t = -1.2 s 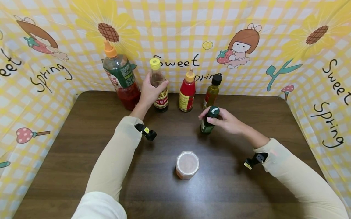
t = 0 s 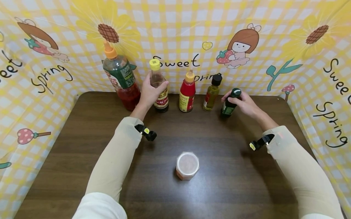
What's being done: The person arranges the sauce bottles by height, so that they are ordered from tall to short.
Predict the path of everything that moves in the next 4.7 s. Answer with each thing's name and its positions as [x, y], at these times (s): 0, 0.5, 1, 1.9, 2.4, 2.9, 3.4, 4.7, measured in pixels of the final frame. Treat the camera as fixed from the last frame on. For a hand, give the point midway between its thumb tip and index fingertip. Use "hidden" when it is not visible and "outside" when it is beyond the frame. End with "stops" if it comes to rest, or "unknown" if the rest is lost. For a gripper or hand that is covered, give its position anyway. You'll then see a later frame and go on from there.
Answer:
right hand: [219, 98] [217, 95] [217, 93] [223, 89] [233, 87] [235, 100] [215, 125] [176, 161]

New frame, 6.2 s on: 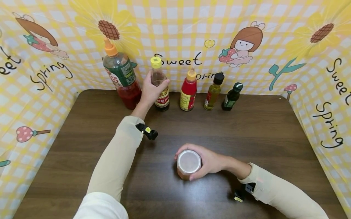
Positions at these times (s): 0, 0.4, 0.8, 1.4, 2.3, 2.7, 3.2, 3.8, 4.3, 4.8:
orange sauce jar with clear lid: [189, 165] [196, 158] [211, 144] [236, 123] [259, 103] [259, 100] stops
right hand: [177, 165] [185, 156] [201, 141] [227, 116] [252, 93] [254, 89] [252, 89] [252, 88] [252, 88] [256, 88]

